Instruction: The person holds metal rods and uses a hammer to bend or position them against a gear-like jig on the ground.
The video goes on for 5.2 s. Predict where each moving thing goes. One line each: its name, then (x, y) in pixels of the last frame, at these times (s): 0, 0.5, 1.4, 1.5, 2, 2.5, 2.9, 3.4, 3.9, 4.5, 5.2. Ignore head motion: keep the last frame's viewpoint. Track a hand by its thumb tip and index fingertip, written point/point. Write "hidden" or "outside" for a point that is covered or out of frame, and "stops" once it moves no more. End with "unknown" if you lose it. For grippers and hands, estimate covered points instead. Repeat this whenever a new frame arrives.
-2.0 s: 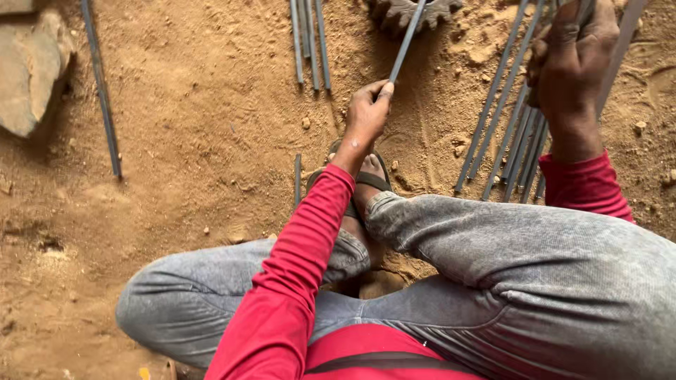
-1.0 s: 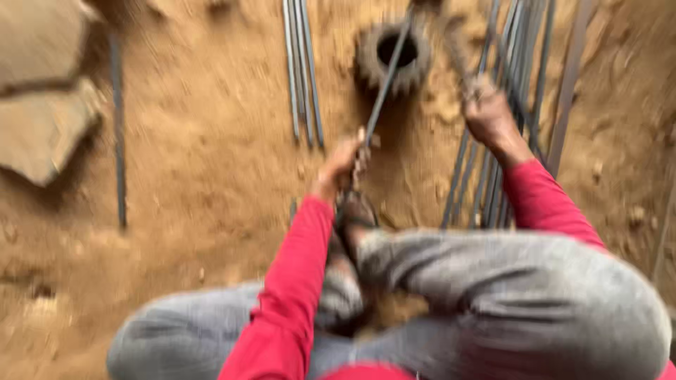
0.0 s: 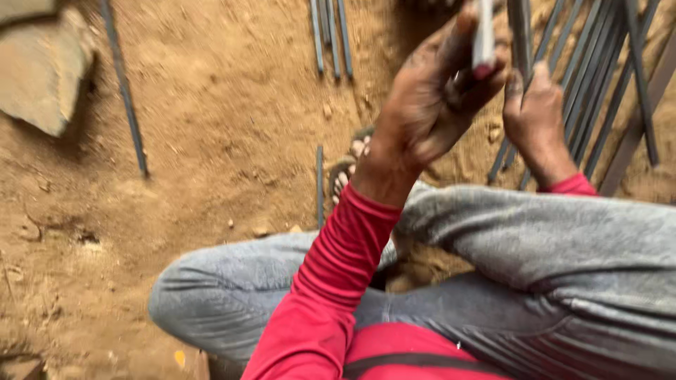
square steel rod: (484, 26) (487, 48) outside outside outside (495, 7) (488, 25) outside outside (499, 23) (481, 40)
hammer: (520, 37) (526, 50) outside (540, 1) (520, 14) (523, 24) (521, 32) outside (531, 3) (530, 23) (532, 37)
left hand: (450, 29)/(490, 22) (454, 40)/(481, 45) outside/(432, 7) (422, 2)/(428, 29) outside (462, 4)/(496, 7) (462, 17)/(491, 16) (417, 41)/(424, 67) (418, 18)/(431, 44) outside (452, 15)/(472, 14)
right hand: (513, 73)/(524, 83) (511, 70)/(521, 88) (535, 39)/(536, 50) (528, 55)/(532, 68) (511, 70)/(522, 79) (510, 71)/(521, 84) (510, 77)/(515, 89) (591, 33)/(572, 49) (528, 63)/(529, 77) (525, 67)/(524, 77) (519, 66)/(525, 84)

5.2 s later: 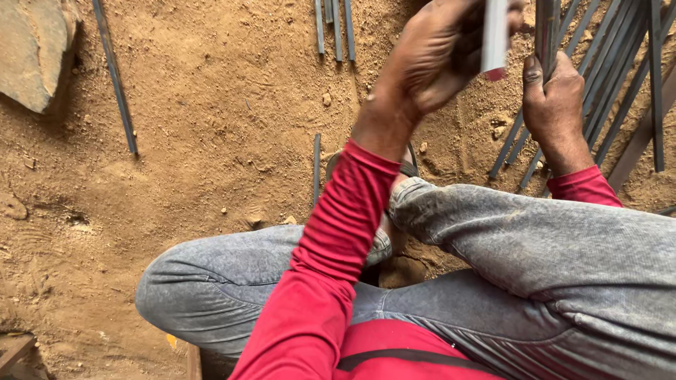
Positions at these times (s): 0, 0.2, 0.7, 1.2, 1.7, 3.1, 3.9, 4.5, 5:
square steel rod: (495, 30) (451, 2) outside outside (510, 16) outside outside outside outside
hammer: (547, 27) (547, 15) (658, 0) outside (537, 17) outside (556, 13) (551, 4) outside
left hand: (466, 1)/(488, 1) (451, 2)/(464, 12) outside outside outside (438, 17)/(452, 33) outside (452, 40)/(464, 53) outside/(450, 11)
right hand: (531, 58)/(535, 78) (534, 58)/(534, 80) (573, 23)/(570, 36) (524, 63)/(527, 76) (524, 64)/(530, 71) (559, 47)/(555, 57) (532, 49)/(544, 63) (535, 54)/(536, 69) (610, 70)/(592, 75)

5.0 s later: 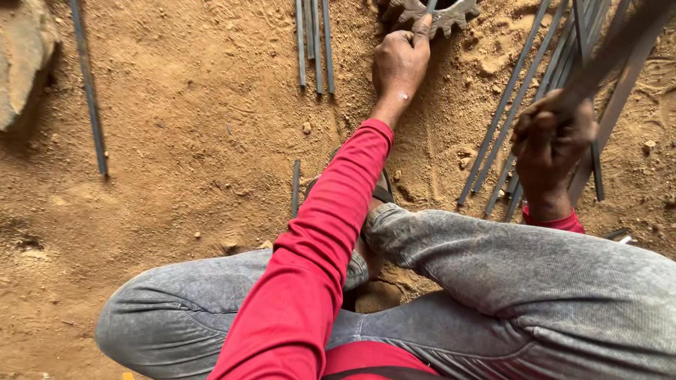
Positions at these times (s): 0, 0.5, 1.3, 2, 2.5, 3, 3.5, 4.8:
square steel rod: (432, 5) outside outside (460, 60) (417, 37) (420, 32) (427, 13) (475, 67)
hammer: (613, 55) (544, 20) (500, 38) (501, 63) (604, 50) (590, 25) (496, 33) (498, 64)
left hand: (425, 17)/(418, 55) (422, 26)/(414, 63) (422, 48)/(423, 34) (433, 66)/(464, 61) (402, 74)/(409, 89) (395, 89)/(399, 102) (395, 89)/(408, 106) (448, 31)/(468, 31)
right hand: (551, 113)/(538, 116) (526, 83)/(521, 99) (488, 100)/(490, 117) (489, 104)/(489, 110) (548, 106)/(532, 108) (547, 76)/(541, 94) (494, 89)/(498, 105) (479, 94)/(489, 111)

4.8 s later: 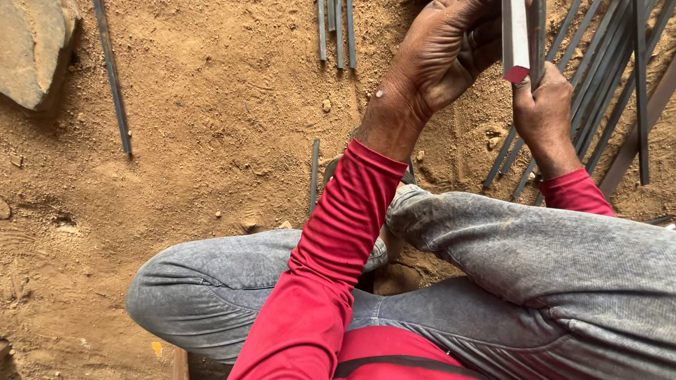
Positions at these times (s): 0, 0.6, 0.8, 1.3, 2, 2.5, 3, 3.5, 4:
square steel rod: (514, 32) outside outside outside (529, 38) (512, 57) outside outside outside
hammer: (537, 32) outside outside outside (542, 28) (540, 39) (541, 24) (534, 8) outside
left hand: outside (437, 32)/(447, 35) (436, 31)/(445, 41) (416, 85)/(421, 93) (497, 1)/outside (492, 4)/(518, 24) (441, 8)/(445, 14) outside/(457, 5) outside
right hand: (513, 66)/(523, 85) (606, 41)/(589, 55) (561, 31)/(561, 58) (570, 17)/(563, 34) (523, 78)/(527, 80) (522, 69)/(525, 82) (528, 68)/(526, 87) (548, 39)/(549, 64) (531, 62)/(535, 66)

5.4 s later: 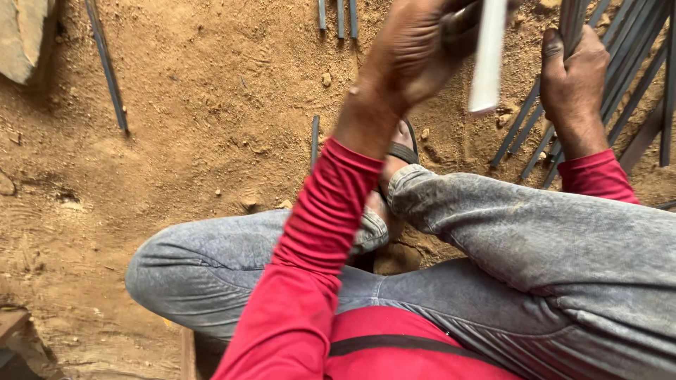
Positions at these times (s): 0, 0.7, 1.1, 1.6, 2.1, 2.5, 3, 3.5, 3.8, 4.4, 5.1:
square steel rod: (490, 44) outside outside outside outside (517, 7) outside outside outside outside outside
hammer: (571, 19) outside outside outside outside (571, 3) outside outside outside outside outside
left hand: outside outside outside outside outside outside outside outside (404, 2)/outside (380, 66)/(379, 50) (371, 86)/(381, 91)
right hand: (557, 38)/(557, 53) (639, 1)/outside outside (547, 38)/(549, 49) (548, 45)/(547, 65) (549, 49)/(549, 67) (643, 19)/(617, 38) outside outside/(544, 10) outside outside

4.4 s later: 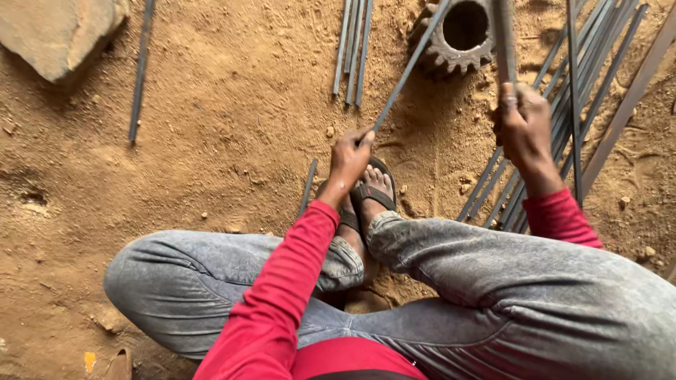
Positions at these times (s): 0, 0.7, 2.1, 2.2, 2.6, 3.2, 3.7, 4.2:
square steel rod: (419, 47) (404, 72) (482, 102) (476, 103) (406, 64) (415, 44) (443, 60) (464, 108)
hammer: (504, 40) (549, 58) (508, 117) (508, 117) (532, 96) (488, 67) (498, 95) (499, 125)
left hand: (372, 133)/(372, 122) (361, 148)/(368, 154) (463, 66)/(487, 72) (460, 69)/(482, 76) (398, 71)/(399, 78) (401, 66)/(404, 78) (436, 60)/(450, 68) (439, 72)/(451, 76)
right hand: (510, 88)/(502, 106) (530, 82)/(517, 94) (492, 150)/(496, 161) (492, 148)/(496, 160) (514, 133)/(508, 145) (481, 114)/(482, 118) (481, 149)/(485, 157) (484, 152)/(486, 160)

